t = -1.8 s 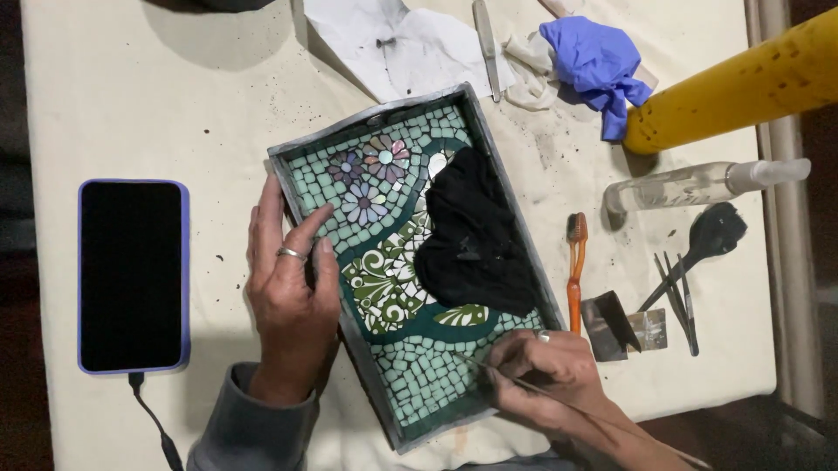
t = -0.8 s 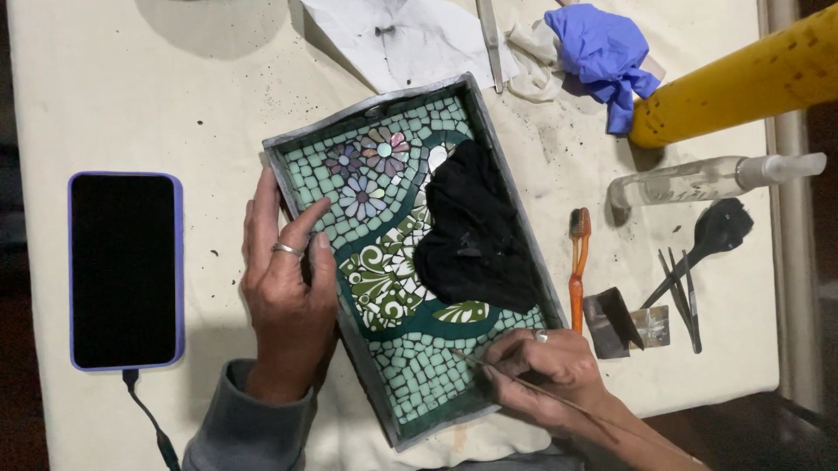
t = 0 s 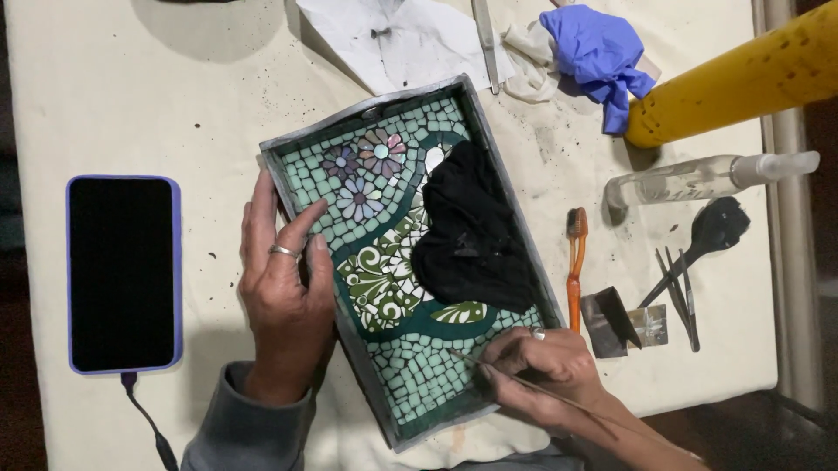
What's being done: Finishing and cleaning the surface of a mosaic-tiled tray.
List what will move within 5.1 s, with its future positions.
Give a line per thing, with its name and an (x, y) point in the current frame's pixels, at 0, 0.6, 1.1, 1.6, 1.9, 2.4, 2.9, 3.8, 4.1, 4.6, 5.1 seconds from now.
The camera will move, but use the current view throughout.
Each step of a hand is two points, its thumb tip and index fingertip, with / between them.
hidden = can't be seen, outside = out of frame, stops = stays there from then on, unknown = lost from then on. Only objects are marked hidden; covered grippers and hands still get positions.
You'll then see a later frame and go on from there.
thin wooden stick: (576, 407) (578, 407) (579, 401) (578, 398) (579, 393) (587, 397) (599, 410) (600, 403) (600, 404) (610, 402) (601, 390)
right hand: (483, 375)/(510, 385) (487, 379)/(517, 387) (485, 374)/(513, 383) (486, 374)/(509, 384) (487, 373)/(511, 382) (490, 378)/(519, 387) (495, 376)/(532, 382) (494, 379)/(526, 386) (495, 378)/(536, 381) (494, 388)/(540, 387) (498, 381)/(531, 382)

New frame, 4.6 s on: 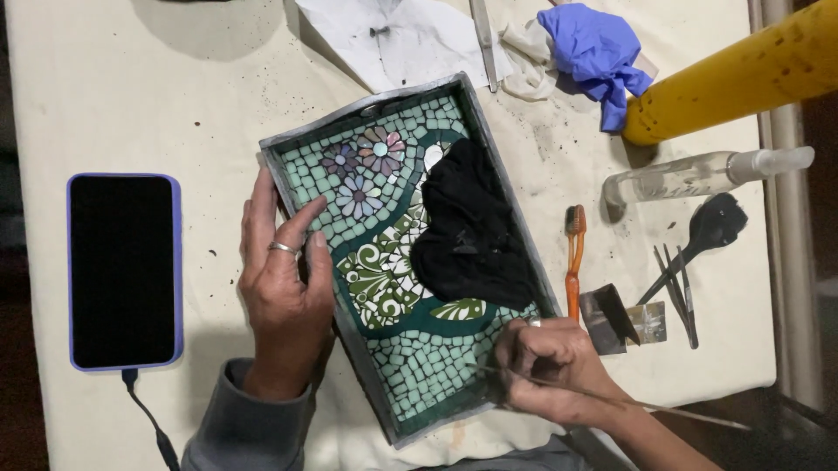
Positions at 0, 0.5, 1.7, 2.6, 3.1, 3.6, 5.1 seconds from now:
thin wooden stick: (609, 399) (600, 387) (574, 411) (577, 392) (578, 390) (572, 382) (564, 359)
right hand: (493, 385)/(539, 384) (498, 378)/(530, 379) (476, 388)/(509, 391) (482, 381)/(512, 386) (481, 381)/(511, 387) (481, 382)/(504, 385) (489, 400)/(496, 398)

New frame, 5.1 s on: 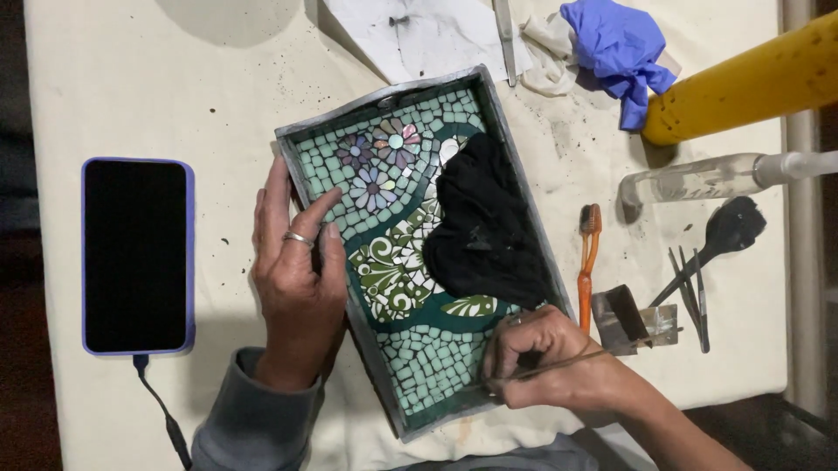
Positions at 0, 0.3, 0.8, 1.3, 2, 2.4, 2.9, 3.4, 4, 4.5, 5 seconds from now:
mosaic-tiled tray: (426, 250) (415, 260) (408, 288) (383, 249) (423, 154) stops
black cloth: (486, 229) (486, 229) (486, 229) (486, 229) (430, 220) (456, 172) (466, 143) (476, 150) (508, 120) stops
thin wooden stick: (576, 358) (595, 361) (524, 301) (501, 313) (462, 275) (444, 222) (459, 198) (549, 202) (468, 219) (430, 232) (432, 230)
left hand: (331, 232)/(338, 197) (326, 238)/(273, 174) (349, 327)/(310, 303) (304, 234)/(298, 218) (251, 155)/(247, 100) (261, 201)/(218, 143) (264, 217)/(195, 146) (258, 217)/(213, 159) (279, 219)/(223, 161) (281, 222)/(229, 174) (282, 218)/(236, 170)
right hand: (499, 396)/(506, 395) (519, 348)/(505, 325) (481, 269)/(479, 255) (464, 273)/(478, 271) (425, 244)/(424, 213) (448, 172)/(418, 128) (436, 154)/(421, 130) (520, 159)/(535, 30) (352, 208)/(372, 215) (340, 215)/(362, 217) (349, 212)/(376, 216)

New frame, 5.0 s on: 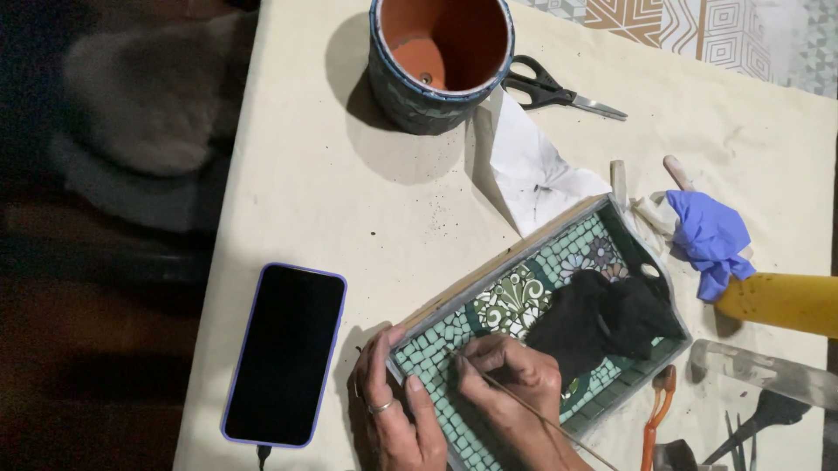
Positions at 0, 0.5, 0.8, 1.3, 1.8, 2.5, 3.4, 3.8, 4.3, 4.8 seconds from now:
thin wooden stick: (537, 413) (540, 413) (538, 413) (541, 416) (539, 416) (551, 414) (535, 399) (528, 403) (542, 393) (546, 396)
right hand: (460, 371)/(487, 385) (463, 365)/(485, 380) (463, 369)/(487, 384) (462, 368)/(487, 380) (463, 369)/(485, 381) (463, 375)/(482, 385) (439, 342)/(454, 360) (433, 354)/(450, 365) (450, 337)/(464, 351) (461, 332)/(478, 346)

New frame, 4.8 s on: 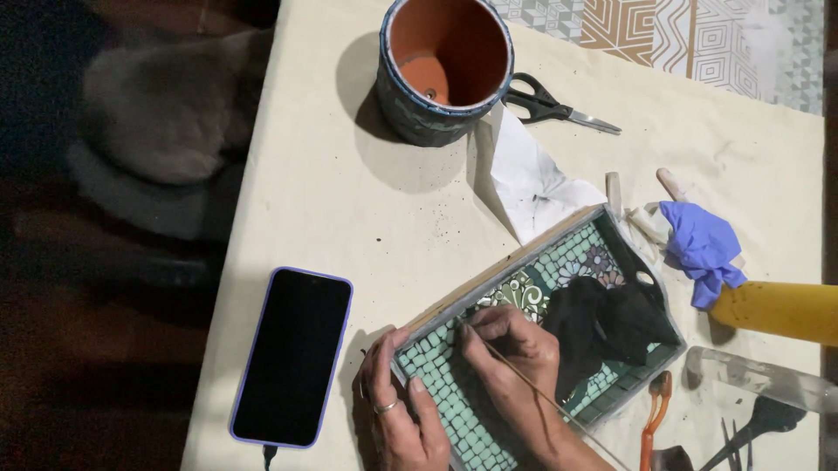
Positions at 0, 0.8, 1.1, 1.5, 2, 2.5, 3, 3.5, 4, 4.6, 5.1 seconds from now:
thin wooden stick: (547, 399) (539, 416) (513, 398) (514, 403) (513, 394) (518, 393) (518, 395) (520, 391) (516, 393) (583, 372) (537, 377)
left hand: (420, 381)/(395, 338) (417, 385)/(358, 345) (415, 383)/(348, 351) (415, 382)/(349, 351) (410, 380)/(346, 350) (413, 380)/(350, 351) (413, 381)/(352, 350) (414, 381)/(353, 349) (413, 383)/(353, 350) (391, 379)/(350, 346) (392, 375)/(350, 345)
right hand: (464, 337)/(480, 350) (429, 374)/(453, 384) (415, 371)/(420, 379) (414, 373)/(423, 377) (415, 365)/(426, 377) (414, 378)/(426, 385) (416, 371)/(425, 379) (416, 369)/(426, 375) (414, 377)/(426, 383) (476, 346)/(483, 350) (474, 401)/(488, 397)

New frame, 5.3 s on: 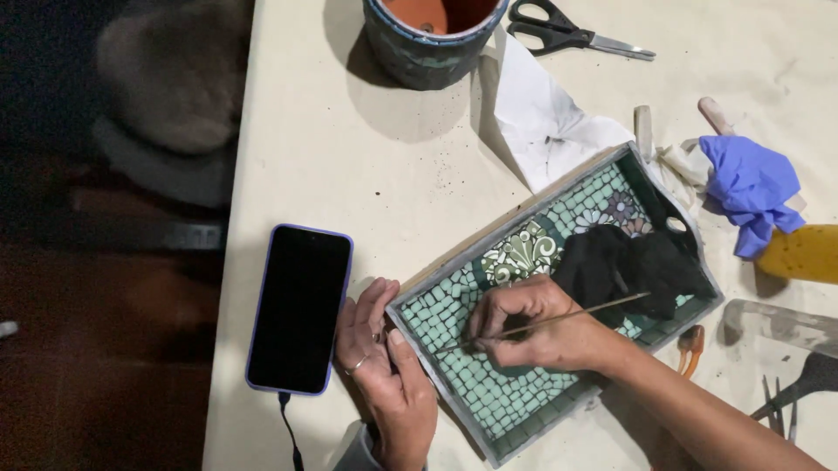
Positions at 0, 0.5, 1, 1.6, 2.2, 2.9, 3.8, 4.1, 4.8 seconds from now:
thin wooden stick: (541, 323) (544, 335) (545, 341) (551, 348) (559, 349) (570, 358) (570, 345) stops
left hand: (396, 332)/(380, 293) (399, 333)/(354, 301) stops
right hand: (484, 354)/(498, 351) (484, 361)/(498, 359) (490, 365)/(501, 364) (494, 372)/(506, 368) (497, 379)/(512, 375) (511, 391)/(526, 387) (516, 370)/(524, 369) (509, 364)/(524, 359) (512, 367)/(529, 366)

